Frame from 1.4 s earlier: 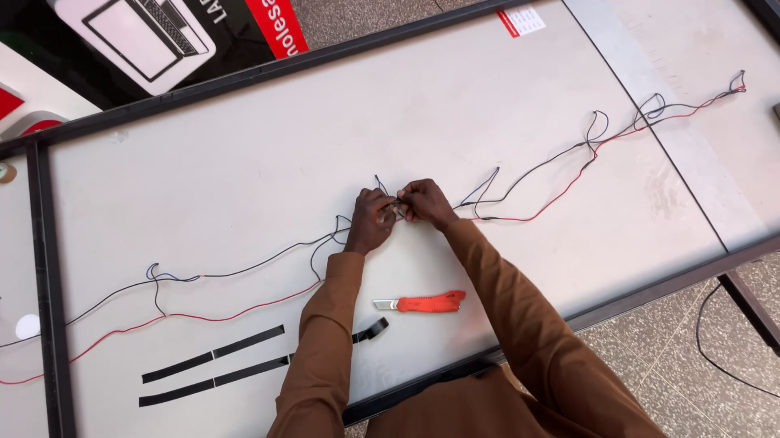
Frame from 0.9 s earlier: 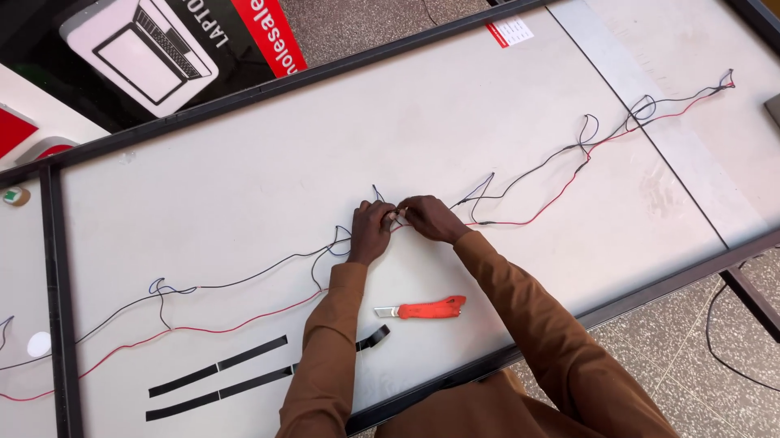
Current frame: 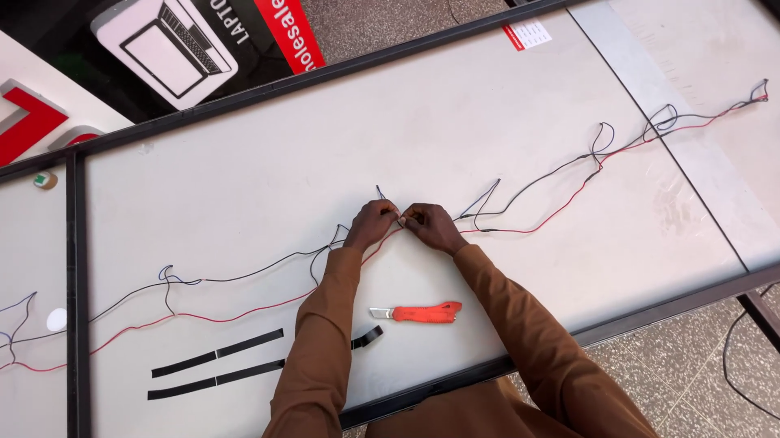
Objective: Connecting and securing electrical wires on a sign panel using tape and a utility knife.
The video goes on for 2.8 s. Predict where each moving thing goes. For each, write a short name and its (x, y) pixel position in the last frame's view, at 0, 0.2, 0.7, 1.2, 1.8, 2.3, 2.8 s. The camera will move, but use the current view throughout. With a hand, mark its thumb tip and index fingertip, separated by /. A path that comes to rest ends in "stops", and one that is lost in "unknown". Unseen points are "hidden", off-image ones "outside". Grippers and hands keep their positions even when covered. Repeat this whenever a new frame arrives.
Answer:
curled black tape piece: (368, 336) (368, 336) (368, 336) (364, 341) (357, 351) hidden hidden
left hand: (398, 213)/(399, 216) (396, 211)/(398, 220) (352, 271)/(349, 255) (295, 350)/(297, 343) (263, 338)/(264, 332) (271, 337)/(270, 335) (281, 342)/(269, 343)
right hand: (405, 222)/(404, 223) (403, 214)/(402, 220) (406, 253)/(396, 234) (362, 357)/(361, 335) (358, 363)/(349, 353) (286, 334)/(276, 330) (277, 326)/(272, 327)

